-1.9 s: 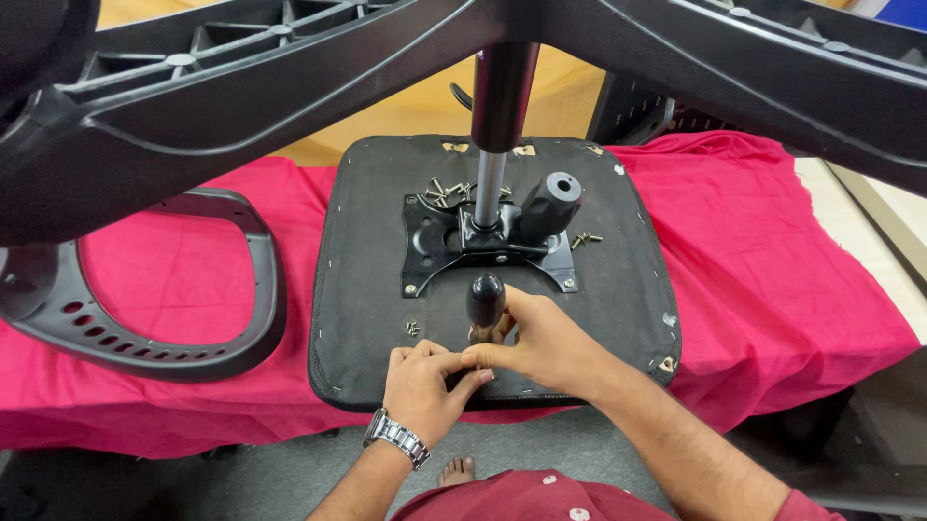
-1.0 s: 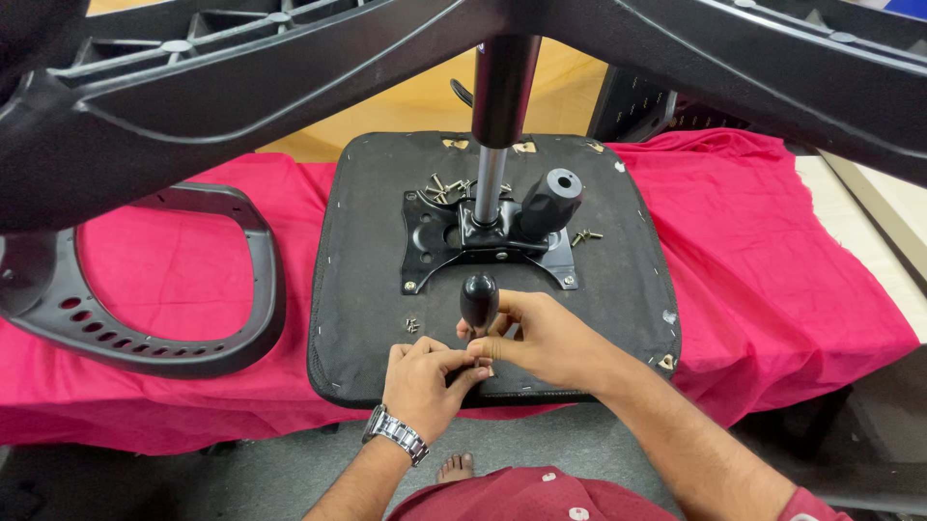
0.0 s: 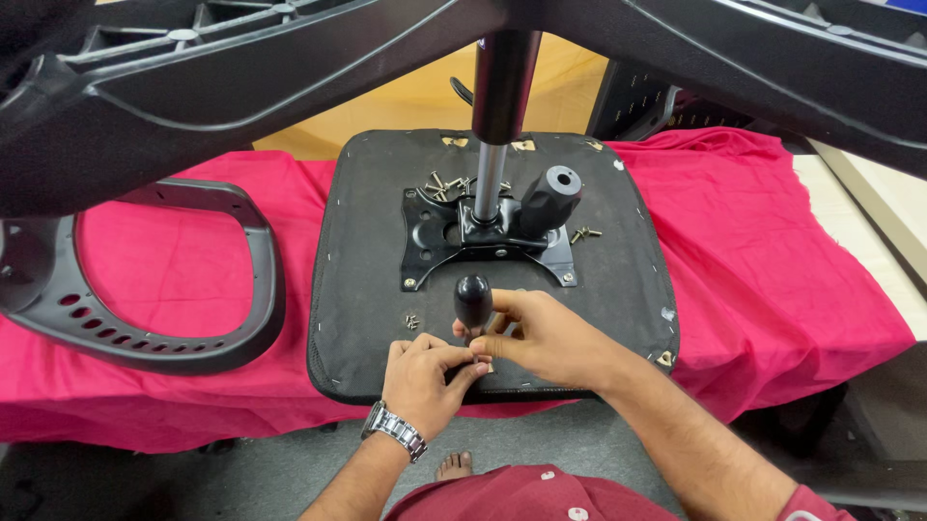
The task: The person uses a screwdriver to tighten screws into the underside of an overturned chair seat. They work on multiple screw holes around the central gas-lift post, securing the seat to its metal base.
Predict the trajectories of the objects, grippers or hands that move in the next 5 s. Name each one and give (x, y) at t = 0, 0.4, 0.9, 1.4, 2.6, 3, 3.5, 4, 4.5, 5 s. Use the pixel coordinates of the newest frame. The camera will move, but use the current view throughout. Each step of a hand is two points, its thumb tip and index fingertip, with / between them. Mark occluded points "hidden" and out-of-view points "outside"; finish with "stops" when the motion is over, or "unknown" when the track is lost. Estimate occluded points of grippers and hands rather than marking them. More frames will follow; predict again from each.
right hand: (468, 351)/(461, 332) (466, 357)/(470, 335) (463, 367)/(466, 330) (469, 360)/(465, 334) (471, 348)/(478, 321) (466, 348)/(483, 321) (471, 352)/(471, 321) (474, 346)/(463, 326) (468, 350)/(464, 332) (467, 350)/(465, 318)

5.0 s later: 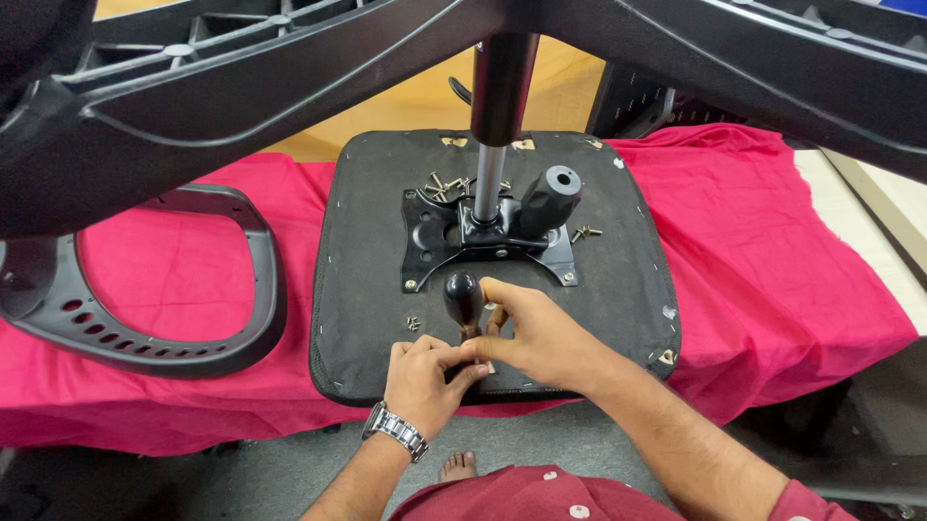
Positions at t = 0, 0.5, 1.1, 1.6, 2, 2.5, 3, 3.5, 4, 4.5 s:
black-handled screwdriver: (465, 308) (481, 309) (476, 306) (459, 318) (469, 306) (479, 309) (487, 314) (473, 322) (477, 320) (472, 312)
right hand: (467, 352)/(464, 321) (462, 352)/(478, 323) (471, 343)/(466, 327) (466, 359)/(467, 329) (472, 348)/(460, 325) (465, 353)/(471, 326) (468, 358)/(470, 337) (465, 362)/(461, 345) stops

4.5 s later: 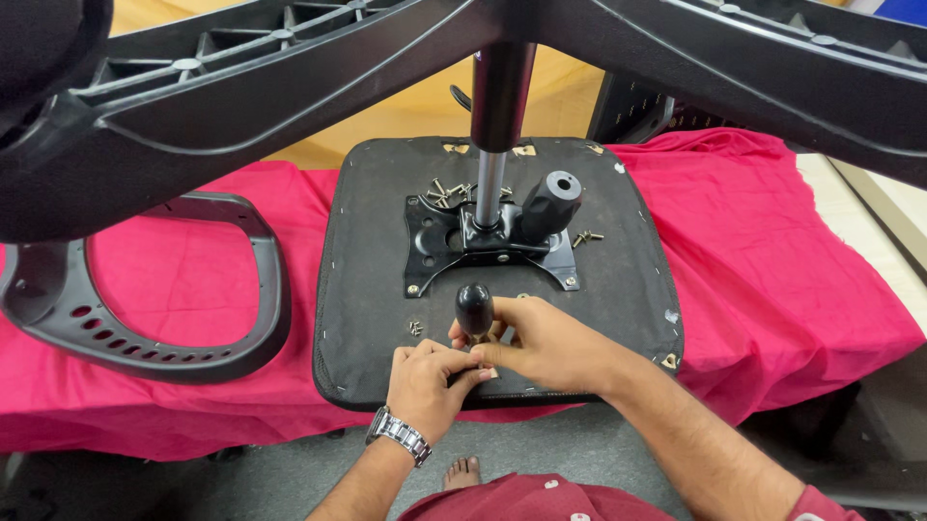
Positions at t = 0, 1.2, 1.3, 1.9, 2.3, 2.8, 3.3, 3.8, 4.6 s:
right hand: (469, 364)/(461, 343) (469, 364)/(466, 338) (467, 364)/(472, 336) (461, 362)/(482, 329) (464, 363)/(476, 330) (463, 364)/(468, 334) (463, 363)/(477, 330) (467, 363)/(483, 328) (472, 366)/(462, 332)

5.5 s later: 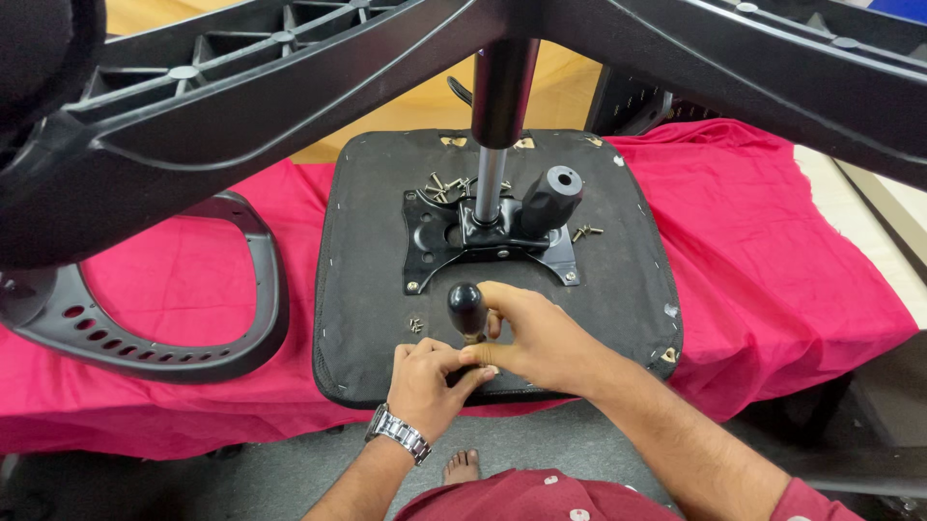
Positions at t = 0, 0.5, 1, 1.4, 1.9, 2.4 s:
right hand: (464, 359)/(472, 325) (473, 355)/(473, 332) (473, 359)/(463, 334) (481, 358)/(477, 325) (468, 368)/(491, 330) (464, 361)/(475, 326)

